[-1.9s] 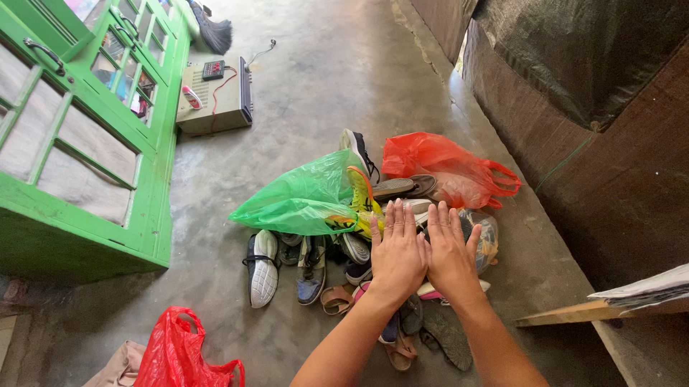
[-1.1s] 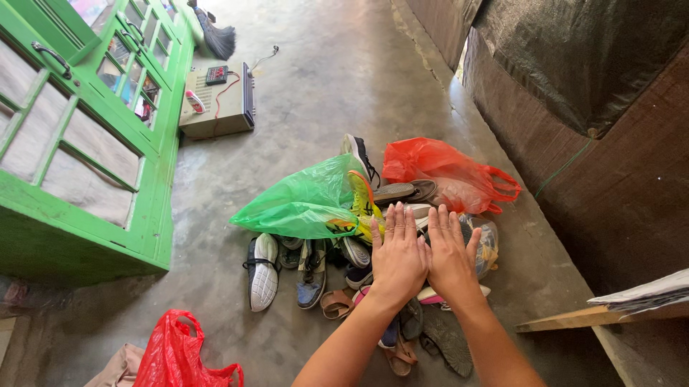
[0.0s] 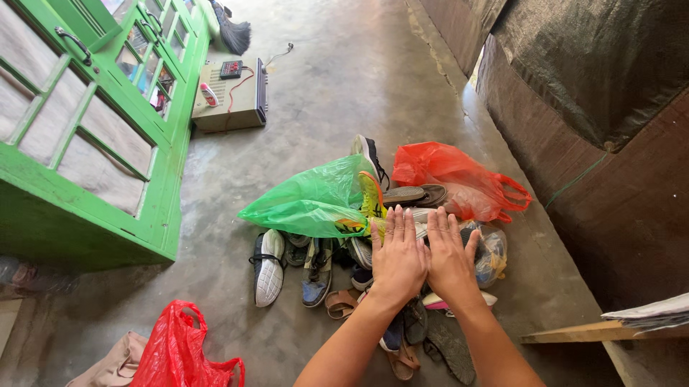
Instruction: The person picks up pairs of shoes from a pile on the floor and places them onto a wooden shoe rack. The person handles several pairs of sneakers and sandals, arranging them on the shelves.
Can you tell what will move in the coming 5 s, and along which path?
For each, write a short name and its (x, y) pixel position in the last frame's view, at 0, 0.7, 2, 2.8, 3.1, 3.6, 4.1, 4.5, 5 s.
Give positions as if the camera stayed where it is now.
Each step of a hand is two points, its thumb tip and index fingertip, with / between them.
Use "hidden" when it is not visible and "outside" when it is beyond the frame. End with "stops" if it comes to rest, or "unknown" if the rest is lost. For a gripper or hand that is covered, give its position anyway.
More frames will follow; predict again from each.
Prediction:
neon yellow running shoe: (363, 227) (363, 227) (358, 230) (367, 236) (372, 210) (346, 223) (339, 226) (337, 228) (369, 218)
neon yellow running shoe: (370, 196) (370, 196) (370, 196) (370, 196) (370, 196) (370, 196) (363, 218) (364, 222) (343, 227)
left hand: (422, 243)/(405, 211) (366, 227)/(356, 211) (359, 246)/(353, 233) (310, 228)/(290, 222) (350, 228)/(356, 223) (329, 239)/(343, 236) (324, 241)/(337, 239) (322, 242)/(336, 239) (350, 233)/(359, 230)
right hand: (421, 244)/(434, 212) (386, 224)/(392, 199) (370, 238)/(373, 222) (377, 251)/(388, 238) (389, 236)/(382, 225) (375, 237)/(372, 235) (358, 232)/(360, 230) (359, 229)/(363, 226) (368, 234)/(374, 228)

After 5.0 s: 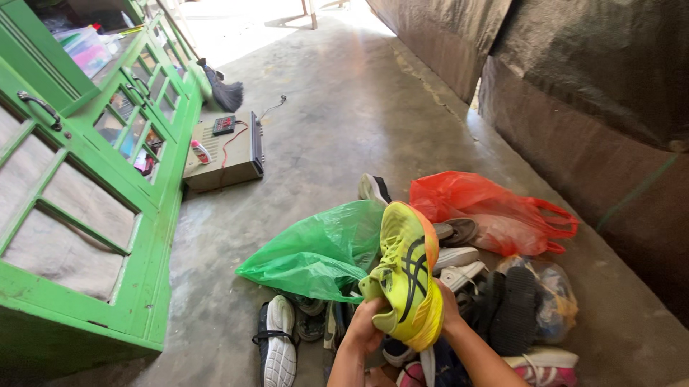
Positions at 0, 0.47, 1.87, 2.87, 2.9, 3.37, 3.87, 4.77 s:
neon yellow running shoe: (408, 274) (483, 283) outside outside outside outside outside outside
neon yellow running shoe: (374, 288) (447, 282) outside outside outside hidden outside outside
left hand: (385, 297)/(396, 291) (459, 308)/(471, 305) outside outside outside outside outside outside
right hand: (409, 294)/(414, 285) (488, 336)/(493, 305) outside outside outside outside outside outside

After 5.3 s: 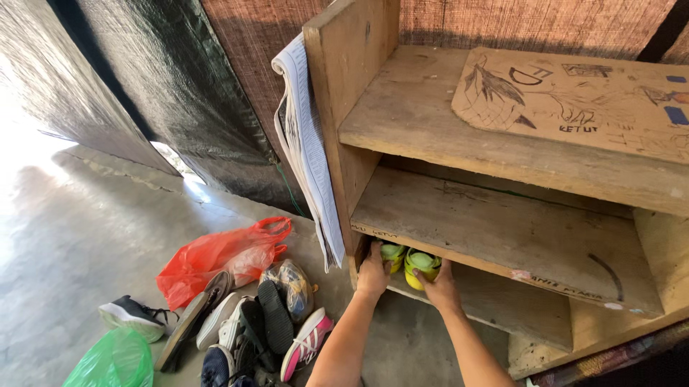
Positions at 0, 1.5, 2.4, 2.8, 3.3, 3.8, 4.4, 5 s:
neon yellow running shoe: (421, 269) (437, 262) stops
navy mesh sneaker with white sole: (215, 368) (215, 368) (215, 368) (215, 368) (215, 368) (215, 368) outside outside
left hand: (389, 261)/(378, 241) (326, 315)/(307, 294) outside/(217, 382) outside outside outside outside outside
right hand: (414, 270)/(443, 248) (329, 315)/(337, 280) outside/(223, 358) outside/(214, 382) outside/(235, 376) outside/(245, 384) outside outside

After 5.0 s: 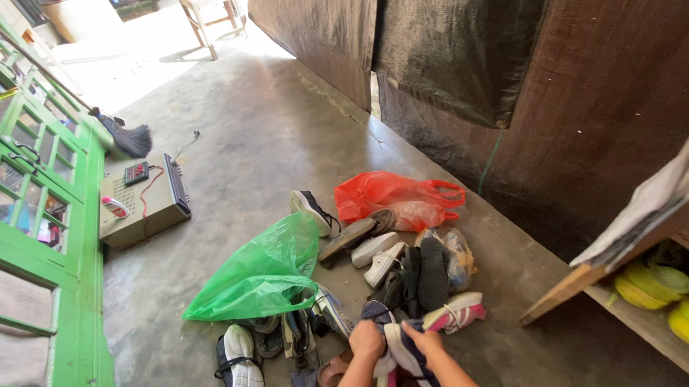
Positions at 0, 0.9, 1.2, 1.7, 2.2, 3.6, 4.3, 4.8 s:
navy mesh sneaker with white sole: (409, 347) (543, 310) (562, 329) outside outside outside outside outside
navy mesh sneaker with white sole: (377, 328) (488, 314) (510, 345) outside outside outside outside outside
left hand: (376, 330)/(374, 331) (487, 334)/(479, 304) (513, 355)/(505, 319) outside/(637, 375) outside outside outside outside
right hand: (400, 320)/(412, 333) (536, 326)/(546, 298) (565, 352)/(566, 315) outside outside outside outside outside

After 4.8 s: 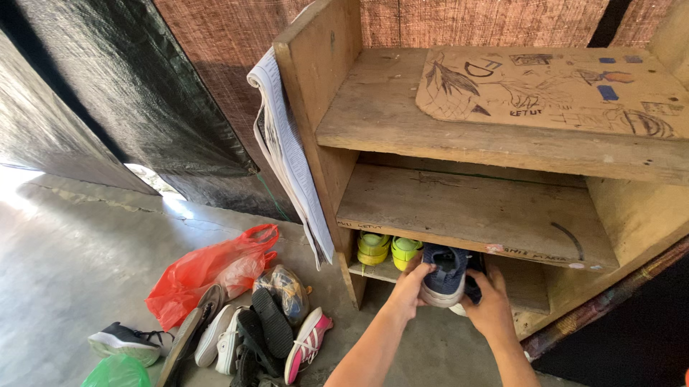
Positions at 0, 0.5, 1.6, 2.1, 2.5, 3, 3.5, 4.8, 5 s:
navy mesh sneaker with white sole: (442, 274) (446, 271) (458, 267) (455, 265) (457, 259) (458, 260) (455, 259) (427, 282) (427, 282)
navy mesh sneaker with white sole: (473, 283) (483, 284) (498, 274) (496, 274) (493, 268) (490, 268) (491, 268) (475, 286) (475, 286)
left hand: (432, 266)/(426, 251) (436, 266)/(425, 247) (469, 288)/(433, 250) (463, 287)/(432, 255) (460, 269)/(432, 241) (463, 261)/(436, 237) (455, 269)/(431, 244) (316, 317)/(296, 296) (282, 331)/(260, 313)
right hand: (463, 295)/(469, 271) (478, 298)/(497, 288) (492, 287)/(506, 266) (471, 288)/(520, 269) (470, 275)/(517, 254) (467, 275)/(512, 255) (461, 271)/(510, 249) (323, 314)/(344, 277) (287, 328)/(303, 288)

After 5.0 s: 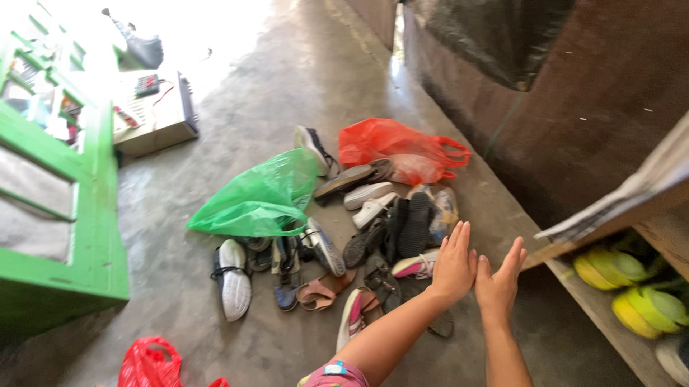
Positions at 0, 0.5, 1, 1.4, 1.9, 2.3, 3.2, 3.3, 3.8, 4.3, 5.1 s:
worn gray and blue sneaker: (285, 273) (285, 273) (285, 273) (285, 273) (285, 270) (284, 269) (336, 252) (357, 260) (447, 343) (482, 368) (489, 354)
worn gray and blue sneaker: (322, 247) (322, 247) (322, 247) (322, 247) (320, 247) (320, 248) (376, 236) (400, 244) (471, 304) (499, 313) (512, 323)
left hand: (473, 253)/(465, 224) (383, 243)/(371, 222) (324, 256)/(311, 240) (312, 262)/(299, 245) (303, 269)/(298, 253) (304, 266)/(290, 250) (333, 263)/(337, 249) (353, 262)/(358, 252) (430, 313)/(429, 313) (468, 341)/(464, 344) (491, 337)/(486, 334)
right hand: (482, 256)/(523, 239) (390, 245)/(408, 223) (328, 255)/(336, 234) (318, 262)/(324, 240) (324, 269)/(327, 247) (325, 269)/(335, 251) (383, 269)/(395, 259) (408, 275)/(420, 265) (501, 338)/(506, 328) (540, 344)/(550, 330) (532, 343)/(543, 325)

